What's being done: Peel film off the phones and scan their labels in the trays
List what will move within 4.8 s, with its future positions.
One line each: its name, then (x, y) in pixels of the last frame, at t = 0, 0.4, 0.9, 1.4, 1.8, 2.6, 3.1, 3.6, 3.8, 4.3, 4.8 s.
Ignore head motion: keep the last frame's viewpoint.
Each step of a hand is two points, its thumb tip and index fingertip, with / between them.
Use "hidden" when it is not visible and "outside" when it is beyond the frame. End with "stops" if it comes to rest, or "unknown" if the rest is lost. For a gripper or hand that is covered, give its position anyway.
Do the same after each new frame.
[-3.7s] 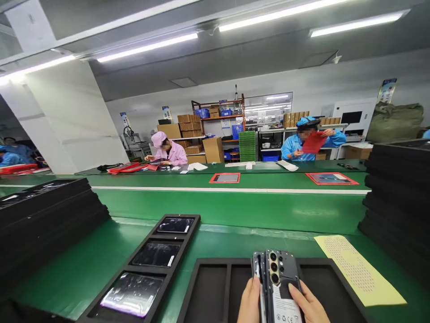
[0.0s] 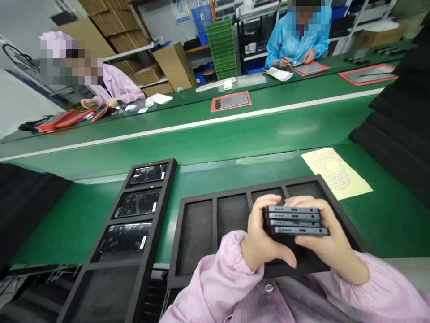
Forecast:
black smartphone: (300, 231) (294, 263) (302, 277) (305, 284) (305, 284) (305, 274) (272, 233) (264, 228) (265, 230) (266, 234) (267, 235)
black smartphone: (297, 223) (292, 255) (299, 267) (302, 274) (301, 275) (301, 264) (277, 230) (270, 227) (271, 230) (273, 234) (273, 234)
black smartphone: (295, 216) (290, 247) (296, 258) (298, 266) (298, 265) (298, 255) (283, 227) (276, 226) (277, 229) (279, 233) (279, 233)
black smartphone: (293, 210) (287, 237) (290, 245) (292, 249) (292, 250) (292, 243) (288, 224) (282, 226) (283, 228) (285, 232) (285, 232)
left hand: (302, 279)/(277, 207) (289, 268)/(276, 233) (287, 256)/(281, 240) (288, 262)/(283, 244) (288, 263)/(283, 244) (292, 258)/(281, 231) (284, 225)/(283, 230) (252, 213)/(259, 185) (255, 209)/(262, 188) (265, 205)/(263, 190) (265, 212)/(264, 190)
right hand: (296, 235)/(298, 212) (298, 272)/(293, 237) (305, 287)/(298, 249) (312, 297)/(304, 256) (312, 299)/(304, 256) (308, 282)/(302, 248) (340, 248)/(314, 237) (267, 191)/(262, 187) (269, 195)/(263, 190) (271, 201)/(263, 191) (273, 205)/(264, 190)

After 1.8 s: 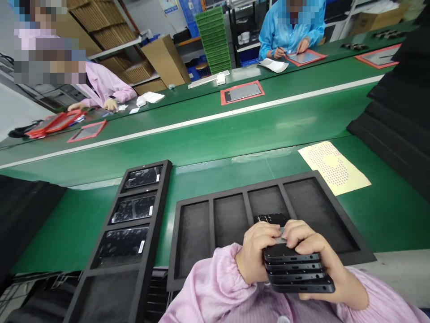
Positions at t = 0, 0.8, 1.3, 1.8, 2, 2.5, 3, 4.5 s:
black smartphone: (302, 287) (302, 276) (269, 232) (262, 227) (263, 229) (264, 233) (265, 234) (263, 230)
black smartphone: (298, 277) (298, 266) (274, 229) (268, 226) (269, 228) (270, 233) (271, 233) (270, 229)
black smartphone: (295, 267) (295, 257) (280, 226) (274, 225) (275, 227) (277, 232) (277, 232) (276, 227)
black smartphone: (289, 252) (289, 244) (286, 223) (280, 224) (281, 226) (283, 230) (283, 231) (282, 226)
left hand: (286, 264)/(279, 246) (290, 258)/(278, 231) (282, 224)/(281, 229) (250, 212)/(256, 183) (252, 208)/(259, 186) (262, 204)/(260, 189) (263, 211)/(261, 188) (267, 215)/(260, 186)
right hand: (309, 303)/(300, 258) (305, 286)/(299, 249) (337, 248)/(311, 236) (264, 190)/(259, 185) (266, 194)/(261, 188) (268, 200)/(261, 189) (270, 204)/(262, 188) (267, 212)/(261, 185)

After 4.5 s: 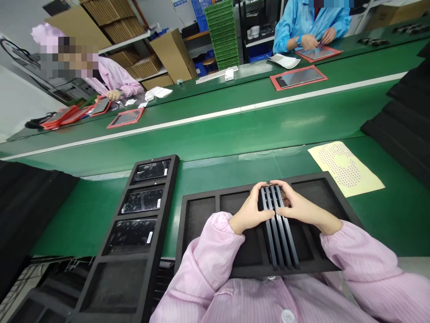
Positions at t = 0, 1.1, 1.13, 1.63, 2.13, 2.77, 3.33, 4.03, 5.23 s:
black smartphone: (269, 228) (290, 274) (290, 277) (316, 302) (297, 287) (299, 294) (277, 311) (274, 274) (296, 233)
black smartphone: (275, 227) hidden hidden hidden hidden hidden hidden hidden (256, 244)
left hand: (273, 213)/(267, 184) (288, 284)/(286, 239) (288, 289)/(286, 242) outside/(303, 274) (292, 309)/(291, 266) (278, 254)/(282, 230) (266, 247)/(272, 254) (254, 242)/(264, 245) (249, 233)/(248, 227)
right hand: (273, 210)/(267, 183) (301, 238)/(290, 196) (304, 236)/(289, 197) (339, 284)/(328, 288) unknown

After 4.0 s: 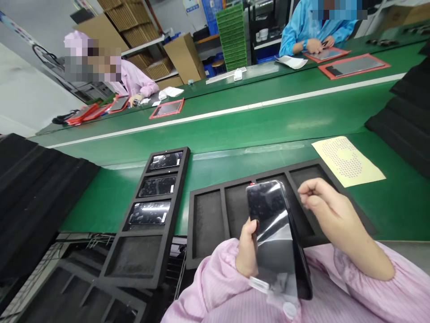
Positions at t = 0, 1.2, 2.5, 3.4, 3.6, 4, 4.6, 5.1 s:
black smartphone: (275, 240) (296, 211) (309, 197) stops
black smartphone: hidden (260, 223) (285, 230) (273, 245) (274, 245) (269, 219) (277, 211) (268, 200)
black smartphone: hidden hidden hidden hidden hidden hidden (246, 224) (287, 245)
left hand: (259, 217)/(267, 222) (254, 212)/(253, 209) (282, 242)/(280, 218) (269, 207)/(277, 215) (266, 206)/(271, 213) (251, 202)/(260, 200) (242, 222)/(240, 205) (281, 258)/(285, 218)
right hand: (297, 193)/(296, 200) (299, 194)/(294, 190) (307, 287)/(280, 296) (269, 194)/(287, 207) (267, 195)/(283, 206) (275, 203)/(280, 199) (283, 197)/(286, 192) (295, 196)/(290, 204)

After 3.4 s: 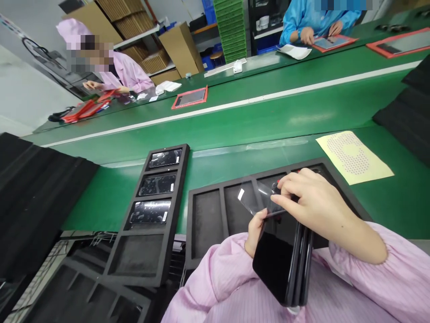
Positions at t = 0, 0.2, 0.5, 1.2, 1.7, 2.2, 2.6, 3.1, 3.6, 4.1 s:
black smartphone: (277, 247) (278, 247) (272, 219) (280, 210) (272, 201) stops
black smartphone: hidden hidden hidden (248, 224) (292, 248) (283, 242) (291, 238) (273, 250) (258, 226) (250, 215)
left hand: (272, 206)/(280, 215) (269, 206)/(274, 213) (254, 202)/(263, 200) (245, 223)/(242, 205) (286, 260)/(289, 219) (276, 227)/(281, 211) (278, 216)/(284, 204) (260, 213)/(256, 217) (245, 214)/(251, 201) (200, 224)/(194, 209)
right hand: (272, 194)/(291, 207) (271, 195)/(287, 206) (278, 203)/(283, 199) (286, 195)/(289, 191) (302, 198)/(296, 206) (307, 272)/(284, 272) (294, 200)/(301, 209) (274, 198)/(287, 215) (267, 210)/(274, 210) (256, 204)/(266, 212)

